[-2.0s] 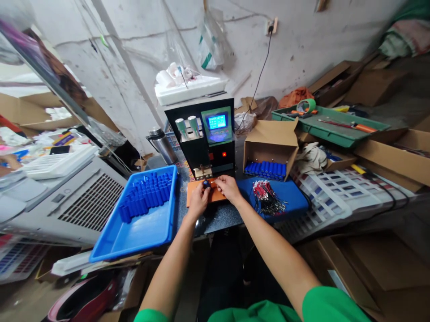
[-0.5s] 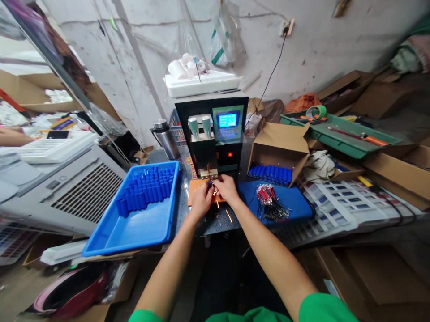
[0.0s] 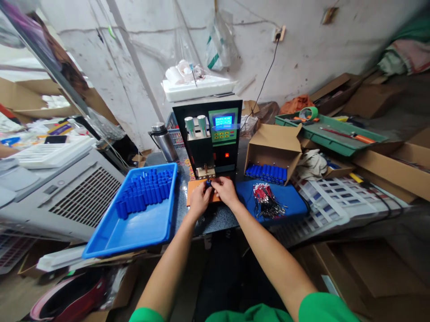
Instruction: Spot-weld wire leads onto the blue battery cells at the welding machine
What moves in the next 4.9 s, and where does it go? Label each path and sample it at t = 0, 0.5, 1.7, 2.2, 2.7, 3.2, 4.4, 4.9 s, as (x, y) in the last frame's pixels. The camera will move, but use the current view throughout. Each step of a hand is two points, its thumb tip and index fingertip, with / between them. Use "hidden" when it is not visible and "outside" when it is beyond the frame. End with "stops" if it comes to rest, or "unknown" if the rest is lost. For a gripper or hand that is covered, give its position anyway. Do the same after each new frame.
red and black wire lead: hidden hidden hidden hidden (246, 173) (238, 186) (216, 193) (217, 190)
left hand: (211, 187)/(212, 184) (214, 189)/(212, 183) (214, 187)/(213, 185) (214, 187)/(213, 185) (214, 188)/(213, 185) (228, 204)/(227, 199) (154, 204)/(148, 197) (151, 205)/(145, 200)
right hand: (212, 181)/(212, 184) (213, 182)/(215, 190) (259, 169)/(260, 167) (250, 179)/(250, 178) (247, 173)/(247, 174) (241, 177)/(242, 180) (212, 193)/(214, 196) (215, 189)/(217, 192)

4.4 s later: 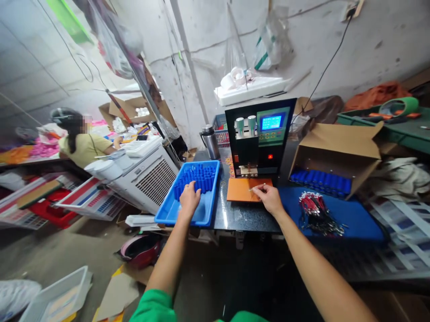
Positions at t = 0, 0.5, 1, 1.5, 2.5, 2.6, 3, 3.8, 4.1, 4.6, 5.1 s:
blue battery cell: hidden hidden (244, 178) (250, 178) (249, 177) (249, 177) (249, 177) (249, 178) (252, 179) stops
red and black wire lead: (256, 188) (258, 185) (264, 180) (259, 177) (253, 175) (253, 175) (254, 174) (256, 179) (259, 179) (258, 182) (257, 183)
left hand: (200, 188)/(197, 182) (198, 189)/(194, 184) (255, 181)/(253, 180) (257, 181)/(254, 179) (255, 180)/(254, 177) (255, 180)/(254, 177) (255, 181)/(254, 177) (257, 180)/(254, 180) (249, 182)/(247, 179) (253, 191)/(252, 191) (250, 188)/(250, 183)
right hand: (252, 187)/(254, 190) (256, 183)/(257, 187) (264, 178)/(264, 183) (260, 176)/(259, 179) (252, 174)/(251, 176) (252, 174)/(251, 176) (252, 174)/(251, 176) (256, 179)/(259, 185) (259, 178)/(262, 186) (258, 180)/(259, 185) (258, 182)/(259, 185)

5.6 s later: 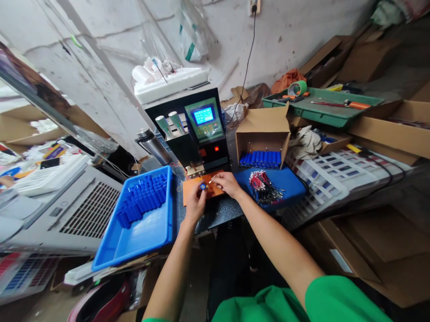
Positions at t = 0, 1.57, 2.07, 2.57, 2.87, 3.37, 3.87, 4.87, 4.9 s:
blue battery cell: (203, 188) (201, 184) (200, 184) (200, 183) (201, 184) (205, 185) (210, 180) (245, 154) (245, 154)

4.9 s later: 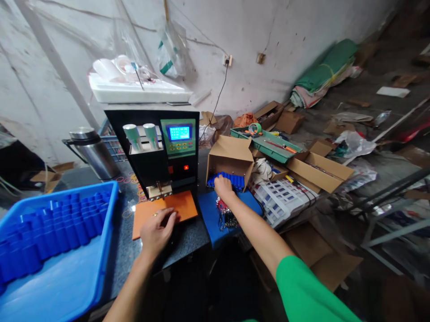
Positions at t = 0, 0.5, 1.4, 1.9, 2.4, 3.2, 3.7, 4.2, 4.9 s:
blue battery cell: hidden hidden hidden hidden hidden hidden (70, 249) (165, 210) (165, 209)
red and black wire lead: hidden hidden (223, 187) (210, 199) (177, 216) (175, 224) (182, 214) (183, 208) (172, 203)
left hand: (175, 213)/(174, 210) (176, 213)/(175, 210) (176, 213)/(175, 210) (178, 218)/(178, 213) (172, 229)/(174, 232) (39, 285)/(24, 267) (89, 242)/(83, 239) (173, 211)/(172, 211) (171, 212)/(171, 205)
right hand: (218, 181)/(216, 182) (220, 192)/(218, 193) (221, 185)/(223, 186) (211, 189)/(212, 190) (178, 215)/(180, 211) (172, 224)/(176, 225) (184, 207)/(185, 210) (183, 204)/(184, 207) (171, 200)/(172, 203)

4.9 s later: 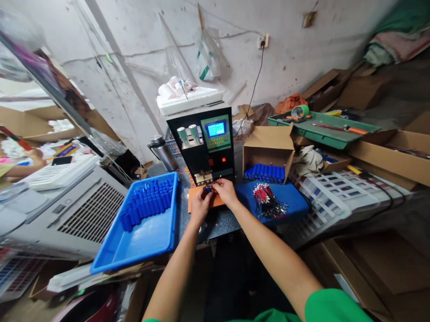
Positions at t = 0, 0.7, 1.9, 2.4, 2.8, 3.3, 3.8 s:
left hand: (212, 192)/(212, 187) (212, 192)/(212, 186) (213, 192)/(212, 186) (212, 192)/(212, 187) (212, 192)/(212, 188) (210, 192)/(209, 188) (209, 201)/(211, 204)
right hand: (212, 183)/(212, 185) (211, 183)/(211, 185) (211, 183)/(211, 187) (210, 183)/(211, 187) (212, 189)/(214, 191) (214, 189)/(217, 194) (215, 187)/(219, 193)

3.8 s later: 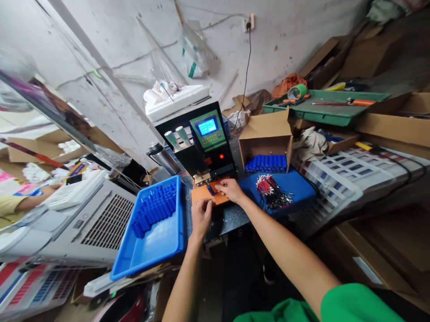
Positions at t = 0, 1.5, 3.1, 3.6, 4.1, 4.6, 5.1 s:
left hand: (211, 201)/(213, 203) (214, 190)/(213, 191) (213, 192)/(213, 187) (213, 192)/(214, 189) (214, 192)/(214, 188) stops

